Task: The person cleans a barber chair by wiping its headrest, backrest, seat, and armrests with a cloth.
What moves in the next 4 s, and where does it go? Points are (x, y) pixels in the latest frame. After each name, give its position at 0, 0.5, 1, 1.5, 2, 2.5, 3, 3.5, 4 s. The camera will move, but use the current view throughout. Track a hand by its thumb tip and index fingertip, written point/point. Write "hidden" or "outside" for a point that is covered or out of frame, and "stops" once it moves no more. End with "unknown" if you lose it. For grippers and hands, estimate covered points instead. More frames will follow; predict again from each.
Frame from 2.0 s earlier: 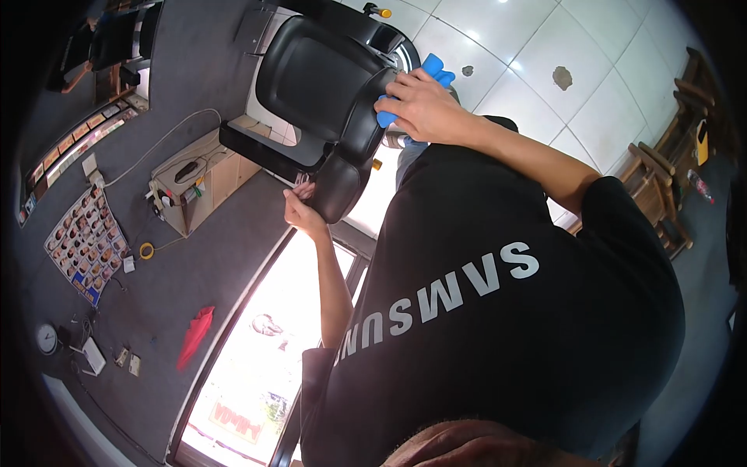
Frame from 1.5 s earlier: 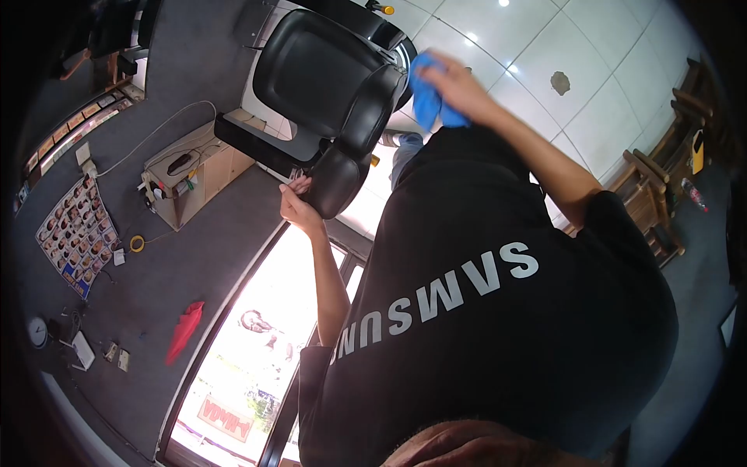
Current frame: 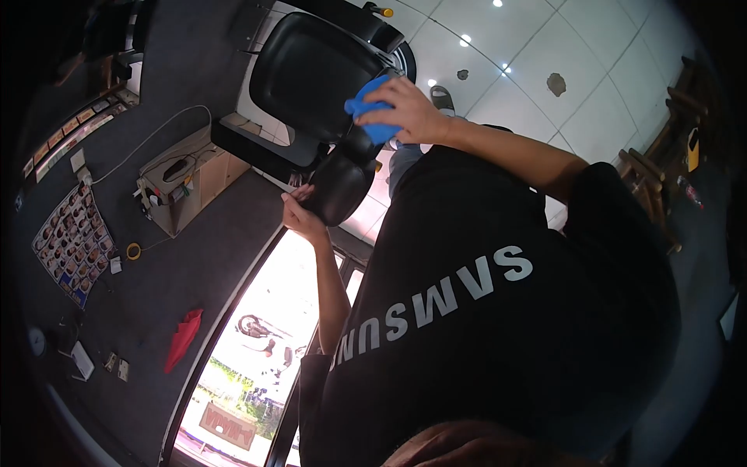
blue cleaning cloth: (373, 110) (404, 65) (370, 99) (401, 110) (362, 104) (385, 168) (357, 166) (314, 156) (370, 180)
left hand: (282, 195)/(306, 187) (284, 194)/(306, 187) (282, 195)/(305, 187) (346, 195)/(311, 174) (353, 209)/(313, 178) stops
right hand: (391, 121)/(362, 120) (400, 61)/(392, 57) (349, 135)/(331, 130) (395, 85)/(389, 77) (352, 108)/(350, 87) (391, 163)/(376, 145) (359, 172)/(354, 166) (317, 174)/(318, 158) (355, 172)/(360, 163)

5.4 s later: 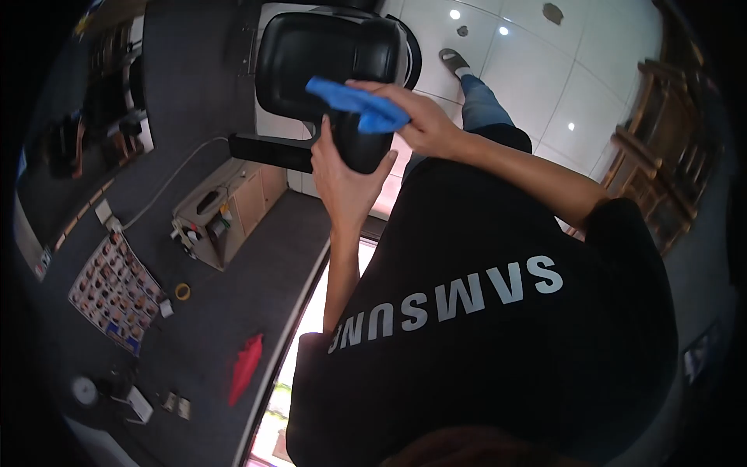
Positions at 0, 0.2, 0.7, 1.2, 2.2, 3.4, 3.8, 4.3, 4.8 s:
blue cleaning cloth: (362, 106) (419, 100) (503, 170) (425, 168) (406, 177) (356, 164) (424, 178) (375, 158) (379, 190)
left hand: (391, 154)/(326, 118) (379, 157)/(319, 113) (382, 178)/(334, 128) (376, 173)/(331, 136) (320, 109)/(336, 79) (349, 126)/(368, 93) (344, 138)/(360, 96) stops
right hand: (378, 113)/(365, 94) (439, 112)/(429, 98) (524, 176)/(522, 157) (421, 161)/(421, 141) (415, 180)/(415, 162) (363, 184)/(340, 178) (444, 180)/(440, 167) (368, 156)/(372, 138) (408, 192)/(391, 180)

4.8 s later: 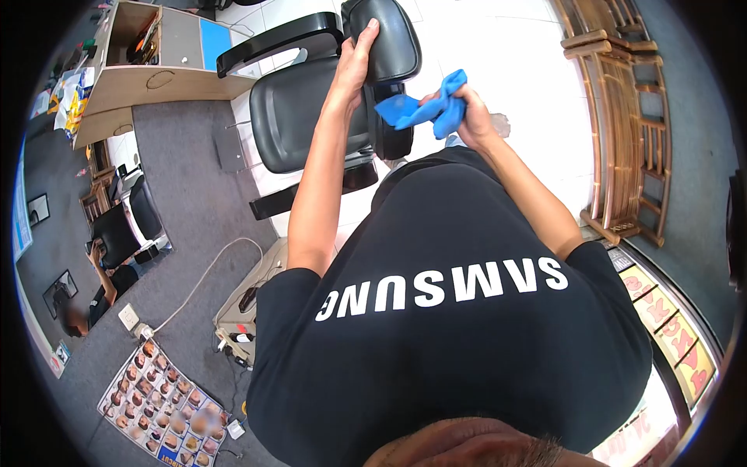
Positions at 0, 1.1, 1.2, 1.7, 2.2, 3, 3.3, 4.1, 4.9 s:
blue cleaning cloth: (427, 107) (396, 93) (388, 92) (405, 119) (404, 127) (365, 84) (341, 174) (365, 104) (375, 96)
left hand: (375, 25)/(365, 36) (365, 27)/(364, 35) (366, 25)/(366, 37) (368, 30)/(365, 40) (381, 48)/(371, 52) (359, 146)/(359, 139) (315, 176)/(322, 164) (302, 196)/(301, 191) (265, 181)/(261, 181)
right hand: (452, 88)/(432, 91) (400, 93)/(389, 83) (393, 91)/(382, 82) (433, 142)/(416, 140) (416, 143)/(400, 143) (357, 132)/(368, 120) (326, 150)/(339, 151) (361, 142)/(363, 134) (367, 128)/(369, 118)

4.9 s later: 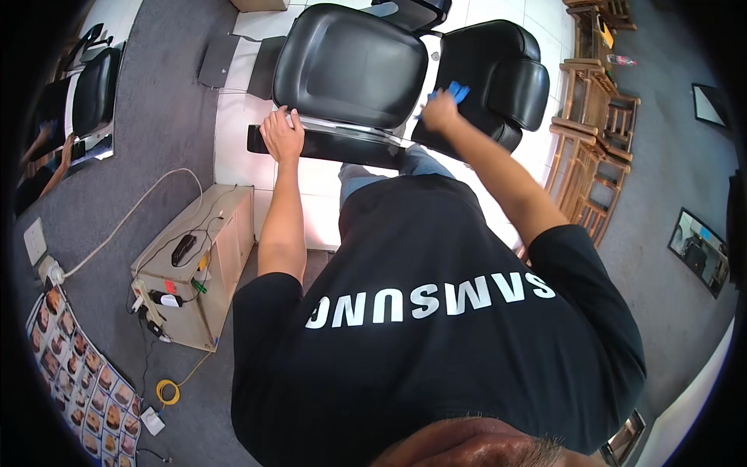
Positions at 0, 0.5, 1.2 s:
blue cleaning cloth: (452, 95) (480, 33) (456, 31)
right hand: (428, 116)/(430, 108) (450, 39)/(451, 37) (435, 41)/(442, 38)

